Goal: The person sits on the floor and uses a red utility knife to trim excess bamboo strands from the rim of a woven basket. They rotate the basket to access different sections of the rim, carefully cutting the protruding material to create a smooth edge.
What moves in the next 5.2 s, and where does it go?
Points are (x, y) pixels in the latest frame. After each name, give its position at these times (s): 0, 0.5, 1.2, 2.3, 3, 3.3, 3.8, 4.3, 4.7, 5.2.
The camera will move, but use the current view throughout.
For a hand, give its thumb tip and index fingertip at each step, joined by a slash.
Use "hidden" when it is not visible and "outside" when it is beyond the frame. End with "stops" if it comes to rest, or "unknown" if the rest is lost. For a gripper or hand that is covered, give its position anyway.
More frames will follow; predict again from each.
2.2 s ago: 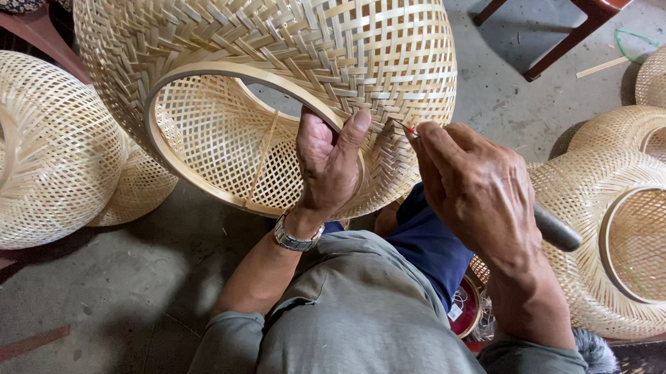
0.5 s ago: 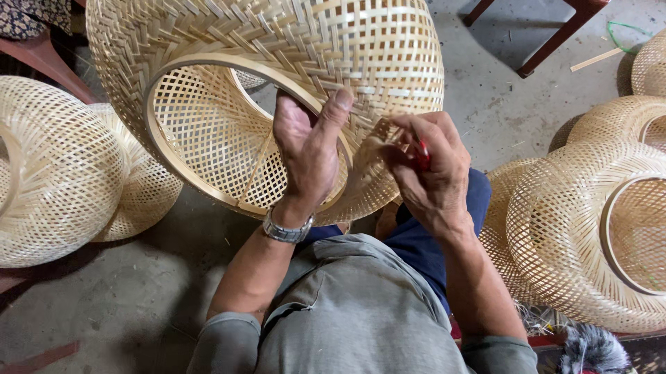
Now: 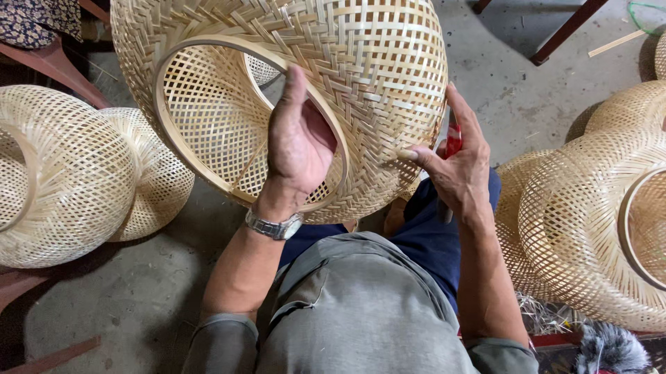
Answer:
woven bamboo basket: (279, 91) (304, 87) (278, 81) (270, 86) (263, 90) (262, 92) (264, 92) stops
red utility knife with long dark handle: (452, 161) (457, 168) (438, 172) (436, 177) (430, 193) (433, 196) (439, 198) (440, 189) (440, 183) (440, 183)
left hand: (303, 85)/(309, 102) (293, 34)/(310, 57) (325, 47)/(296, 3) (361, 116)/(342, 72) (366, 117)/(325, 76) (367, 117)/(329, 77) (368, 120)/(332, 80) (353, 107)/(333, 76) (356, 109)/(340, 83) (357, 112)/(341, 85)
right hand: (404, 148)/(448, 87) (414, 150)/(455, 99) (407, 138)/(429, 99) (408, 154)/(428, 118) (394, 168)/(399, 153) (392, 163)/(397, 157) (396, 159)/(404, 164) (396, 165)/(414, 147) (395, 157)/(409, 141) (395, 151)/(403, 140)

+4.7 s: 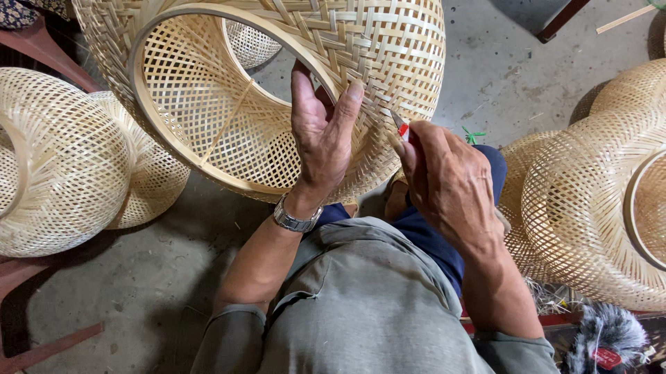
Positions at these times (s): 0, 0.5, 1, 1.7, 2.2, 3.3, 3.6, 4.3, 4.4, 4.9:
woven bamboo basket: (260, 71) (261, 71) (262, 71) (267, 73) (272, 75) (270, 77) (268, 79) (273, 79) (274, 81) (279, 77)
red utility knife with long dark handle: (445, 170) (446, 170) (448, 167) (437, 175) (451, 178) (439, 176) (446, 177) (464, 176) (459, 179) (440, 180)
left hand: (356, 91)/(339, 64) (358, 95)/(341, 66) (362, 100)/(347, 72) (370, 98)/(349, 81) (367, 101)/(354, 87) (363, 94)/(352, 95) (371, 97)/(353, 86) (368, 107)/(354, 94) (369, 104)/(354, 102) (365, 101)/(354, 78)
right hand: (399, 143)/(413, 125) (398, 137)/(407, 125) (395, 132)/(404, 125) (389, 147)/(401, 132) (398, 139)/(414, 143) (393, 138)/(408, 136) (400, 137)/(413, 133) (400, 143)/(419, 140) (396, 145)/(416, 139) (434, 144)/(440, 109)

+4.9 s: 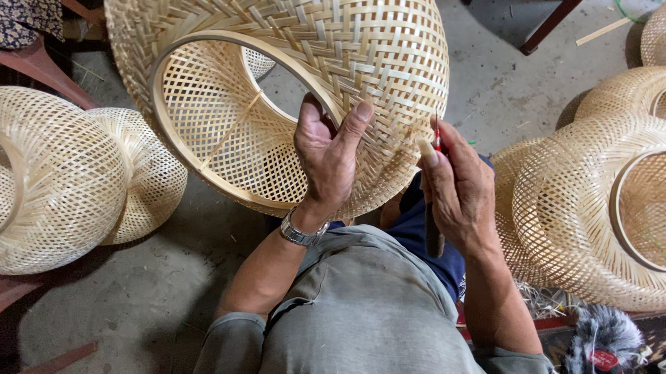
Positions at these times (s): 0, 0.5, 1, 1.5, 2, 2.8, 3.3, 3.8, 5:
woven bamboo basket: (279, 88) (268, 83) (256, 81) (252, 81) (245, 81) (250, 80) (258, 80) (261, 76) (299, 64)
red utility knife with long dark handle: (435, 185) (416, 195) (413, 186) (409, 181) (444, 158) (409, 163) (430, 160) (452, 156) (453, 165)
left hand: (362, 110)/(351, 88) (363, 108)/(351, 111) (375, 118)/(360, 102) (378, 121)/(368, 108) (372, 115)/(356, 95) (371, 118)/(362, 102) (376, 120)/(360, 104) (337, 118)/(329, 103) (240, 15)/outside
right hand: (428, 150)/(433, 117) (392, 168)/(423, 113) (391, 154)/(419, 91) (388, 138)/(416, 91) (453, 99)/(477, 57) (382, 134)/(398, 81) (416, 115)/(430, 86) (433, 119)/(454, 88) (412, 142)/(424, 97)

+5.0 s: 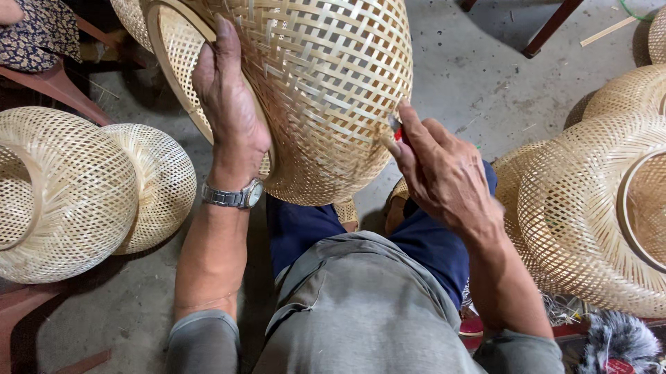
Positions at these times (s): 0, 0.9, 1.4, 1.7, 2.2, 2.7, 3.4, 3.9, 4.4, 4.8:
woven bamboo basket: (283, 78) (286, 76) (283, 76) (287, 75) (310, 81) (308, 83) (306, 82) (305, 82) (316, 82) (321, 80)
red utility knife with long dark handle: (437, 166) (461, 159) (470, 160) (467, 159) (453, 158) (496, 154) (469, 165) (473, 166) (471, 151) (456, 154)
left hand: (221, 37)/(234, 17) (226, 36)/(245, 24) (230, 40)/(247, 23) (232, 39)/(251, 25) (239, 32)/(266, 44) (239, 31)/(264, 30) (245, 30)/(268, 31) (246, 32)/(267, 22) (234, 37)/(264, 38) (245, 36)/(272, 29)
right hand: (395, 145)/(404, 101) (401, 134)/(430, 70) (397, 141)/(423, 67) (402, 142)/(397, 89) (396, 148)/(386, 121) (469, 112)/(475, 76) (405, 149)/(434, 83) (405, 150)/(413, 90) (470, 78)/(479, 39) (428, 137)/(452, 80)

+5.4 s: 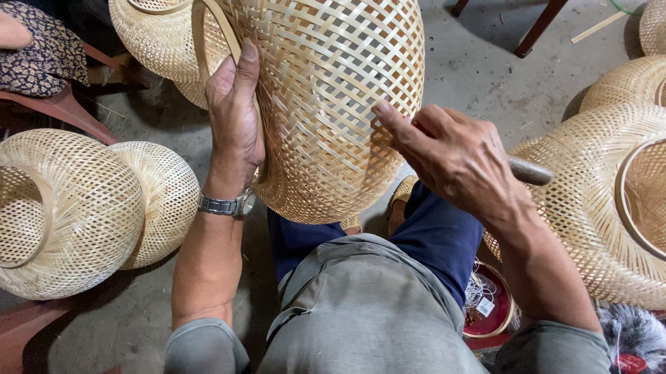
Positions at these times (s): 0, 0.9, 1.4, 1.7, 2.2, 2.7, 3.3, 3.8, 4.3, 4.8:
woven bamboo basket: (314, 90) (315, 95) (322, 97) (315, 95) (265, 95) (257, 98) (258, 100) (262, 99) (262, 97) (245, 97)
red utility knife with long dark handle: (463, 148) (475, 151) (449, 137) (483, 115) (423, 179) (431, 156) (462, 150) (484, 149) (422, 145) (439, 143)
left hand: (245, 54)/(265, 34) (243, 55)/(266, 38) (242, 59)/(267, 49) (232, 58)/(263, 46) (227, 69)/(246, 63) (251, 86)/(253, 69) (249, 88)/(251, 66) (259, 90)/(259, 75) (245, 83)/(241, 58) (243, 83)/(248, 83)
right hand: (398, 142)/(382, 105) (395, 150)/(385, 90) (419, 119)/(410, 90) (467, 77)/(478, 36) (408, 120)/(393, 107) (414, 117)/(412, 96) (388, 147)/(382, 79) (393, 143)/(382, 81) (378, 136)/(364, 106) (417, 114)/(427, 80)

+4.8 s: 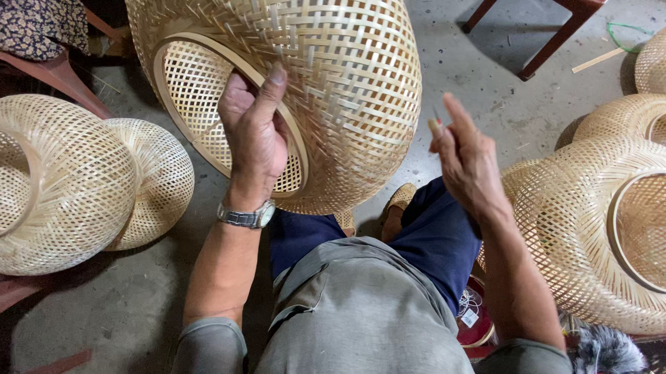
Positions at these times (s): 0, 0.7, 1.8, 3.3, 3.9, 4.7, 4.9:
woven bamboo basket: (276, 87) (267, 88) (253, 85) (260, 86) (291, 87) (261, 85) (253, 95)
red utility knife with long dark handle: (456, 156) (444, 154) (406, 145) (402, 145) (464, 158) (412, 206) (405, 211)
left hand: (278, 73)/(280, 73) (320, 94)/(304, 76) (343, 106)/(333, 93) (328, 110)/(331, 106) (261, 71)/(316, 72) (344, 69)/(334, 70) (328, 77)/(305, 56)
right hand: (439, 125)/(451, 93) (424, 139)/(438, 103) (381, 129)/(386, 75) (379, 135)/(404, 76) (427, 114)/(461, 72) (391, 161)/(398, 137) (395, 174)/(396, 159)

